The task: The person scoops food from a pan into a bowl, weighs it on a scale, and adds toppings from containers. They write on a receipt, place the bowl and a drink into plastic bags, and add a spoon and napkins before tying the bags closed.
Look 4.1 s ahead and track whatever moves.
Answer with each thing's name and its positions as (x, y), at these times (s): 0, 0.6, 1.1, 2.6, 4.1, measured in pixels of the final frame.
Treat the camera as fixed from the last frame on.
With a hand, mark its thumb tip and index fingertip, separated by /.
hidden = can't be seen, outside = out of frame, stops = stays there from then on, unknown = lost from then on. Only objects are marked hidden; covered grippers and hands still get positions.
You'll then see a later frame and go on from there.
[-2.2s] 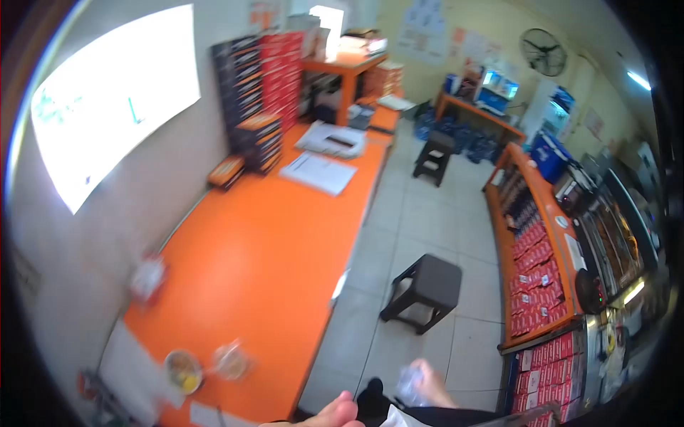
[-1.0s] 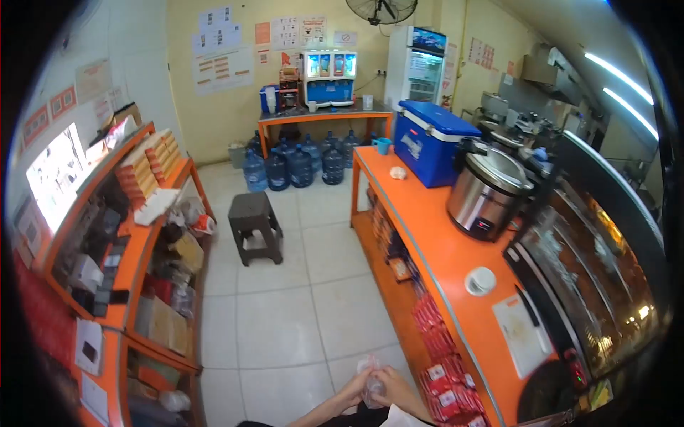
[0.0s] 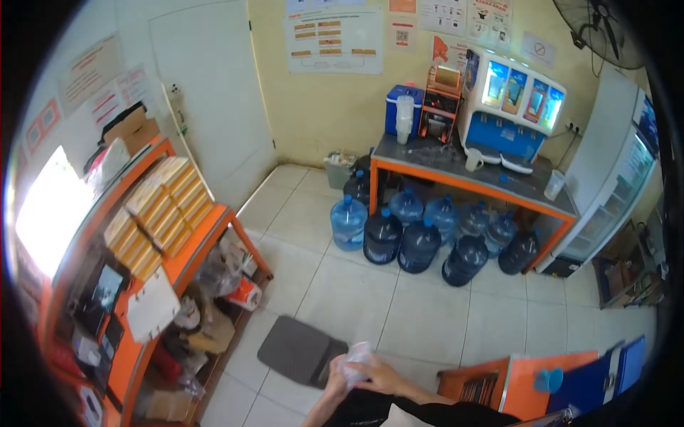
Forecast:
crumpled clear plastic wrapper: (356, 363) (338, 191) (333, 148) hidden hidden
left hand: (348, 364)/(346, 357) (335, 191)/(335, 187) (330, 151)/(325, 148) (473, 188)/(477, 200) (628, 291)/(626, 290)
right hand: (355, 386)/(347, 362) (368, 172)/(364, 170) (335, 175)/(336, 179) (436, 253)/(441, 259) (622, 344)/(620, 348)

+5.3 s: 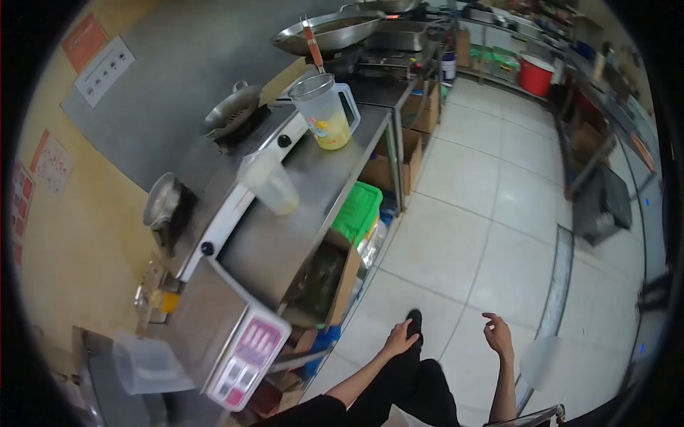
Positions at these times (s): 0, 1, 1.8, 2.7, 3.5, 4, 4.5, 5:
green storage box lid: (357, 211) (306, 220) (309, 204) (316, 196) (320, 193) (320, 192) (323, 191) (320, 185)
pack of clear plastic bags: hidden hidden hidden hidden (348, 242) (348, 242) (348, 241) (353, 214)
clear zip bag with red strip and yellow packet: hidden (361, 187) (349, 220) hidden (353, 202) stops
red-printed plastic packet: hidden (366, 190) (366, 190) (352, 219) (356, 210) (355, 197) (355, 211) (351, 214)
left hand: (416, 336)/(410, 318) (345, 196)/(336, 185) (351, 200)/(344, 192) (350, 200)/(344, 191) (351, 203)/(345, 193) (351, 204)/(345, 194) (351, 202)/(345, 193) (347, 197)/(340, 187)
right hand: (488, 328)/(486, 314) (420, 211)/(413, 207) (339, 214)/(334, 201) (339, 222)/(322, 215) (351, 237)/(343, 236) (344, 230)/(334, 228) (355, 238)/(346, 234) (342, 201)/(340, 197)

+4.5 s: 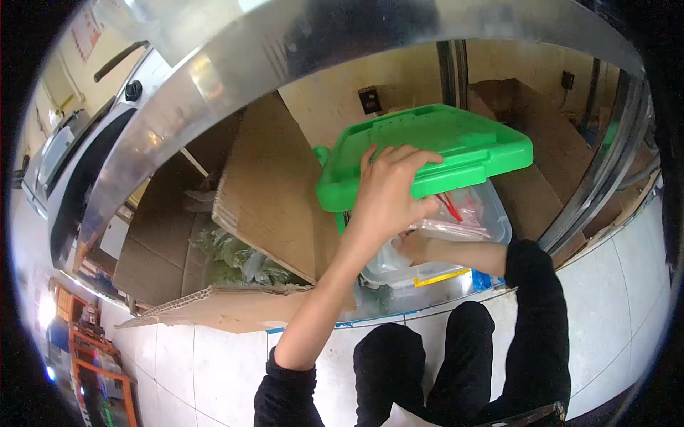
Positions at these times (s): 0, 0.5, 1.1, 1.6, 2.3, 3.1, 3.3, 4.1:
green storage box lid: (427, 149) (424, 136) (421, 138) (421, 138) (420, 115) (416, 174) (409, 185) hidden
pack of clear plastic bags: (391, 259) (428, 228) (419, 268) (427, 260) (437, 215) (615, 373) (581, 346) hidden
clear zip bag with red strip and yellow packet: (453, 207) (447, 207) (433, 205) (433, 205) hidden hidden hidden hidden
red-printed plastic packet: (451, 227) (431, 225) (392, 222) (392, 222) hidden hidden hidden hidden
left hand: (428, 198)/(433, 162) (428, 174)/(429, 134) (424, 174)/(425, 134) (428, 182)/(430, 142) (430, 139)/(423, 97) (452, 258)/(450, 210) (436, 263)/(442, 252) unknown
right hand: (408, 265)/(403, 247) (435, 189)/(439, 178) (472, 263)/(468, 248) (415, 254)/(417, 230) (456, 121)/(464, 123) unknown

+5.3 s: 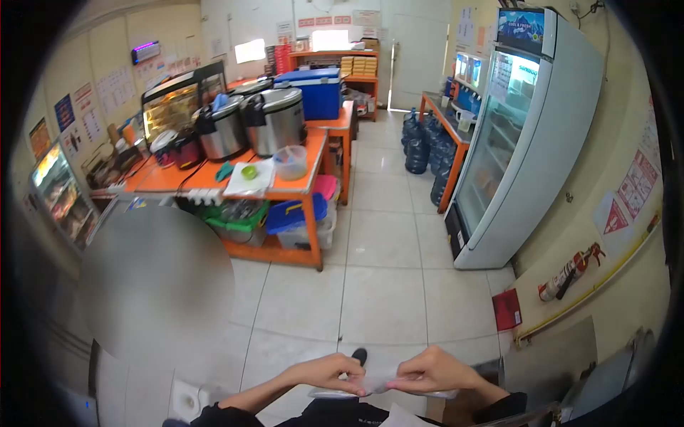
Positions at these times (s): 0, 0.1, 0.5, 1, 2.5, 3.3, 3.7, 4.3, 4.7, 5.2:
pack of clear plastic bags: (379, 384) (407, 316) (406, 203) (395, 139) (339, 91) (274, 87) (240, 85) (216, 95) (205, 92) (208, 84)
left hand: (357, 396)/(352, 388) (386, 317)/(378, 311) (410, 191)/(406, 198) (404, 125)/(400, 130) (341, 85)/(339, 85) (274, 81)/(273, 83) (240, 79)/(238, 80) (214, 94)/(213, 92) (204, 90)/(204, 88) (204, 79)/(205, 78)
right hand: (393, 389)/(407, 383) (427, 302)/(439, 301) (422, 185)/(429, 190) (407, 128)/(408, 131) (341, 86)/(340, 86) (272, 81)/(271, 82) (240, 79)/(240, 81) (213, 88)/(215, 90) (204, 86)/(207, 85) (212, 80)/(211, 80)

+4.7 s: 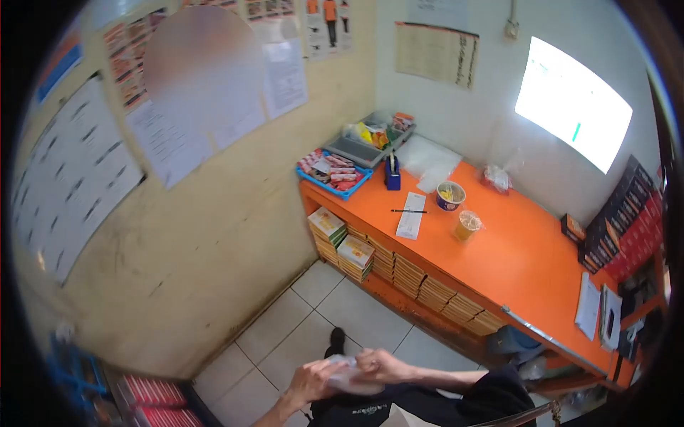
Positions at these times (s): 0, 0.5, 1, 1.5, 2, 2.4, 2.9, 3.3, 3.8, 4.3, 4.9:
pack of clear plastic bags: (351, 376) (376, 193) (435, 136) (430, 153) stops
single clear plastic bag: hidden hidden hidden hidden hidden hidden hidden hidden (429, 136) (416, 163) (385, 214)
left hand: (343, 384)/(347, 365) (356, 168)/(364, 158) (412, 129)/(418, 125) (428, 160)/(434, 153) (431, 161)/(435, 152) (436, 157)/(439, 149) (437, 155)/(439, 148) (424, 132)/(424, 131) (422, 155)/(428, 143) (423, 166)/(430, 173) (390, 202)/(407, 196)
right hand: (353, 379)/(378, 365) (414, 201)/(408, 193) (441, 137)/(443, 136) (431, 158)/(440, 161) (433, 164)/(438, 167) (434, 154)/(438, 159) (430, 165)/(434, 165) (424, 153)/(424, 152) (437, 127)/(435, 133) (388, 176)/(385, 173) (409, 232)/(408, 236)

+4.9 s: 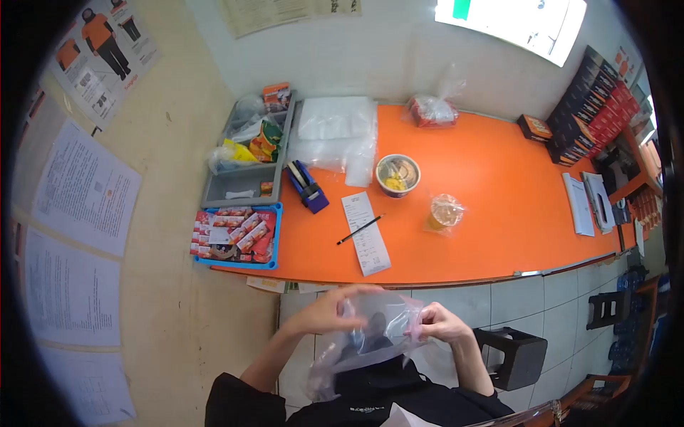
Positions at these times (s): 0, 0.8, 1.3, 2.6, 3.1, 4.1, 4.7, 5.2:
single clear plastic bag: (366, 336) (397, 340) (349, 312) (414, 271) (423, 275) (409, 240) (402, 260) (402, 260)
lidded bowl of food: (398, 175) (398, 175) (398, 175) (398, 175) (408, 190) (396, 247) (396, 247) hidden
left hand: (364, 323)/(380, 290) (322, 373)/(320, 366) (256, 361)/(253, 356) (378, 255)/(360, 243) (380, 256)/(364, 228) (365, 211)/(369, 198) (235, 169)/(227, 156) (223, 123)/(221, 115)
right hand: (410, 336)/(409, 334) (455, 323)/(464, 313) (423, 327)/(415, 318) (430, 152)/(430, 152) (407, 161)/(419, 173) (420, 219)/(416, 210) (278, 114)/(273, 117) (243, 123)/(242, 120)

